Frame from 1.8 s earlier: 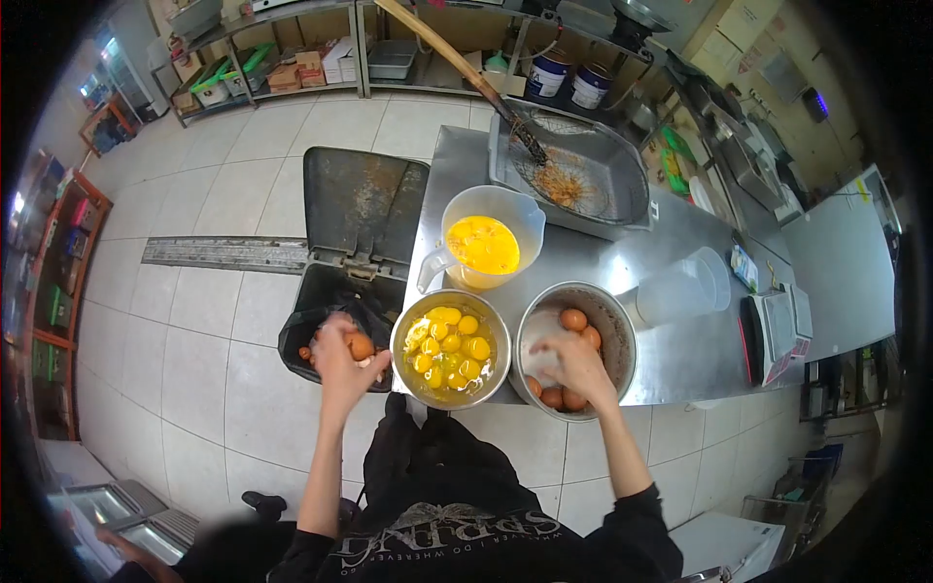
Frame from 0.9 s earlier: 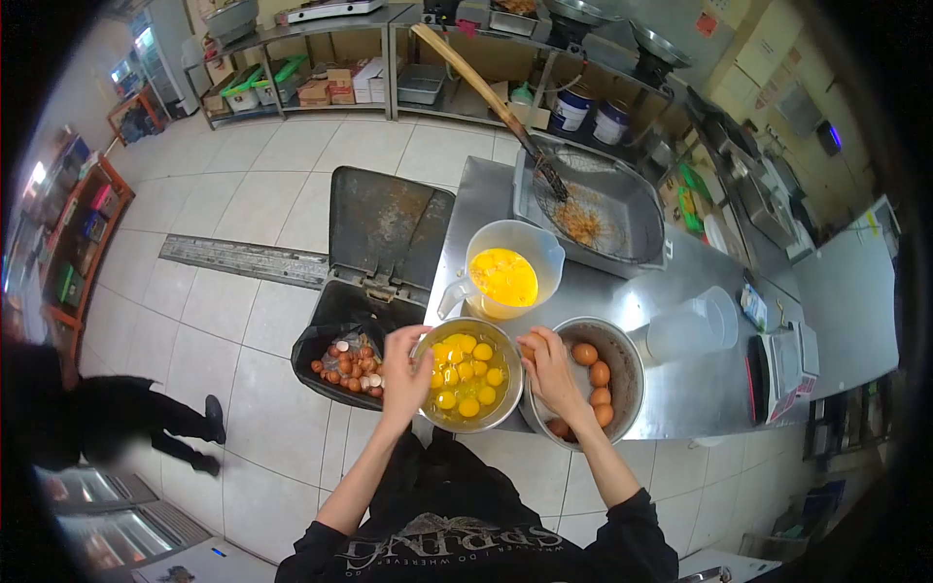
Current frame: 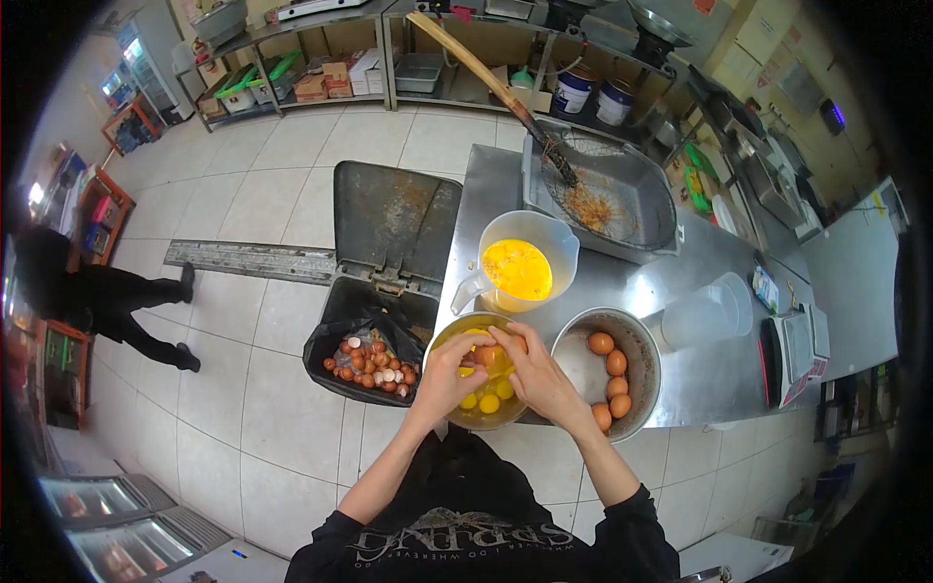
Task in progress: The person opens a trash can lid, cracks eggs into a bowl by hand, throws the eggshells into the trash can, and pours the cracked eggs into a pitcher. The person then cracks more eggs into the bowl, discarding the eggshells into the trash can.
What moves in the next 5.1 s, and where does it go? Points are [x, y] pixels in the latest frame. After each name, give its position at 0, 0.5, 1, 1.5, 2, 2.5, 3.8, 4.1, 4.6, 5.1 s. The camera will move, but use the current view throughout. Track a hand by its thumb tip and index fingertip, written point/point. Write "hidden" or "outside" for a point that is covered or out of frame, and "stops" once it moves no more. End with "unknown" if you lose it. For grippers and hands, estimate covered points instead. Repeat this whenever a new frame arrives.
steel mixing bowl: [478, 372] [484, 372] [476, 396] [698, 348] [773, 299] [766, 287] [738, 306] [764, 295] [474, 394] [482, 371]
brown egg: [490, 356] [366, 357] hidden hidden hidden hidden hidden hidden hidden hidden
left hand: [486, 365]/[488, 337] [382, 366]/[362, 338] [304, 330]/[285, 313] [321, 304]/[304, 293] [341, 337]/[310, 341] [320, 366]/[290, 377] [332, 385]/[304, 396] [311, 380]/[284, 389] [394, 402]/[414, 373] [428, 368]/[427, 366]
right hand: [515, 367]/[498, 328] [501, 418]/[508, 413] [499, 436]/[494, 431] [714, 411]/[702, 409] [783, 338]/[778, 334] [780, 323]/[773, 319] [755, 339]/[779, 326] [755, 329]/[754, 325] [526, 425]/[518, 412] [595, 350]/[589, 340]

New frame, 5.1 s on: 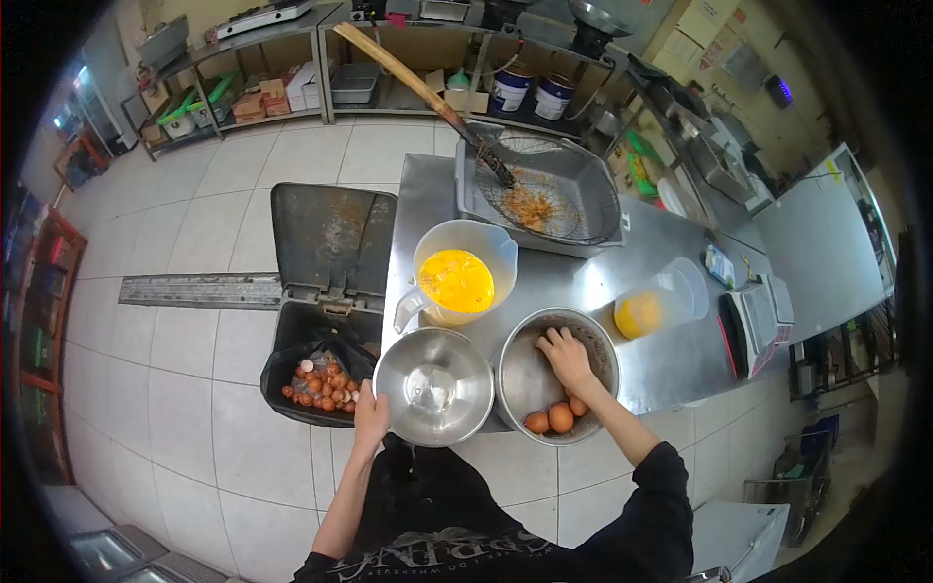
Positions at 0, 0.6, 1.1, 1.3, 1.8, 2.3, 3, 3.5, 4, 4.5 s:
brown egg: [553, 340] [528, 340] [475, 357] [460, 370] [427, 376] [309, 385] hidden hidden hidden hidden
brown egg: [560, 418] [560, 418] hidden hidden hidden [558, 419] [494, 363] hidden hidden hidden
left hand: [380, 389]/[379, 386] [350, 369]/[335, 358] [471, 377]/[460, 342] [462, 387]/[452, 353] [426, 385]/[418, 359] [325, 369]/[279, 350] [377, 372]/[362, 350] [436, 356]/[424, 327] unknown
right hand: [548, 350]/[541, 341] [520, 348]/[525, 320] [476, 358]/[464, 333] [464, 379]/[449, 342] [460, 379]/[429, 352] [567, 424]/[553, 410] [493, 374]/[488, 348] [401, 355]/[387, 315] unknown

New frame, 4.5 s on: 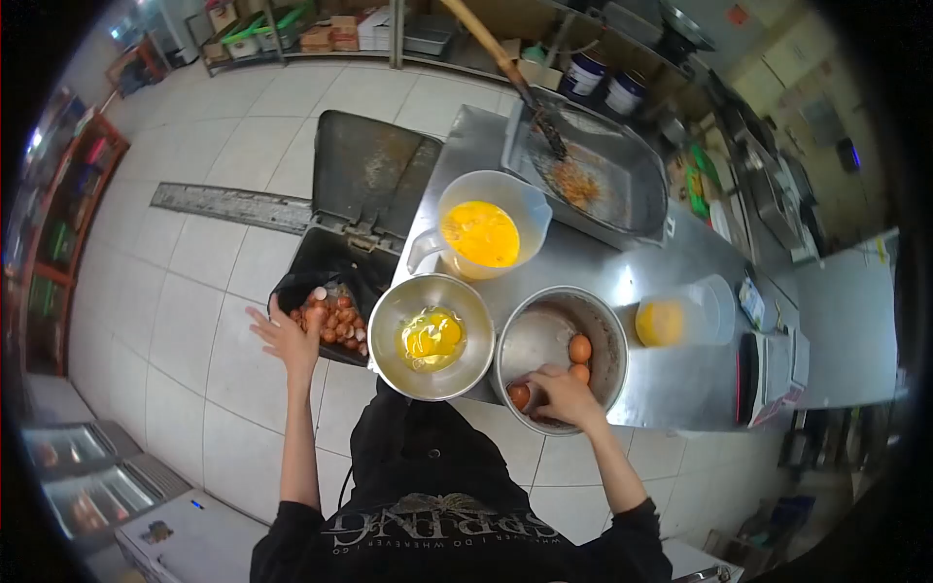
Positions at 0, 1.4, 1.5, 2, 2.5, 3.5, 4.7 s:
brown egg: [520, 394] [422, 329] [410, 326] [328, 333] hidden hidden hidden
brown egg: [579, 373] [579, 373] [579, 373] [578, 378] [525, 320] [414, 326] hidden
brown egg: hidden [551, 402] [551, 402] [551, 402] hidden hidden [497, 322]
left hand: [317, 306]/[276, 294] [426, 344]/[427, 315] [417, 342]/[417, 315] [353, 329]/[320, 301] [322, 313]/[290, 294] [419, 345]/[421, 314] [380, 321]/[377, 294]
right hand: [537, 400]/[527, 375] [445, 345]/[431, 302] [448, 351]/[429, 307] [575, 397]/[567, 381] [507, 329]/[515, 299] [449, 342]/[425, 301] [493, 332]/[490, 302]

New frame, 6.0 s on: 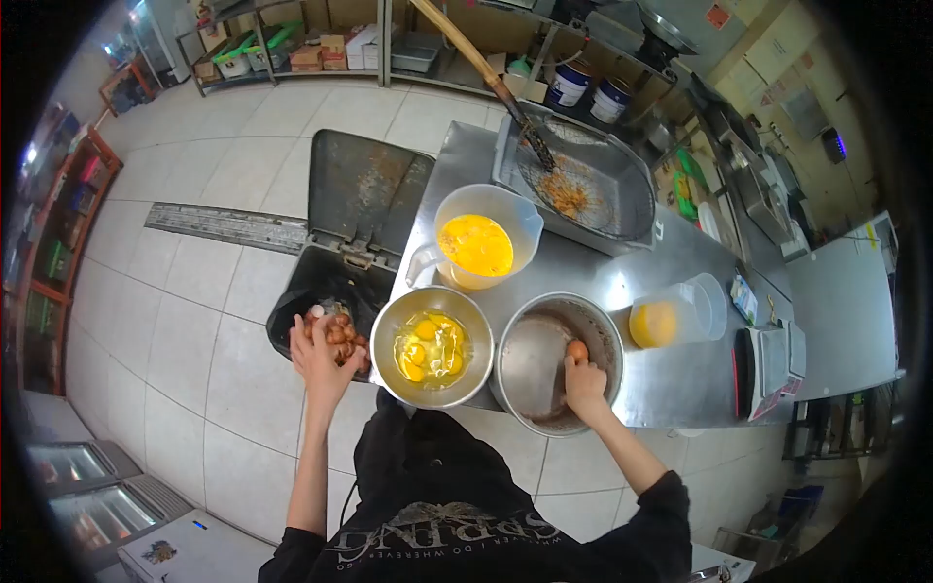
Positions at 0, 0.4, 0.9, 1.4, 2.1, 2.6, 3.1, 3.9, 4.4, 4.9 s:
brown egg: [577, 351] [577, 351] [577, 351] [577, 351] [577, 351] [555, 342] [525, 321] [434, 346] [405, 332] hidden
brown egg: hidden [549, 353] [486, 330] [441, 341] [425, 350] hidden hidden hidden hidden hidden
left hand: [353, 350]/[328, 316] [336, 346]/[308, 318] [409, 341]/[404, 312] [448, 352]/[442, 319] [442, 353]/[418, 319] [323, 321]/[267, 315] [329, 323]/[281, 314] [441, 359]/[442, 322] [418, 352]/[419, 312] [323, 329]/[307, 300]
right hand: [563, 380]/[570, 357] [548, 356]/[539, 339] [484, 337]/[484, 307] [456, 350]/[445, 311] [477, 362]/[471, 323] [560, 344]/[554, 331] [515, 329]/[522, 298] [448, 354]/[441, 313] [431, 362]/[444, 317] [440, 395]/[426, 396]

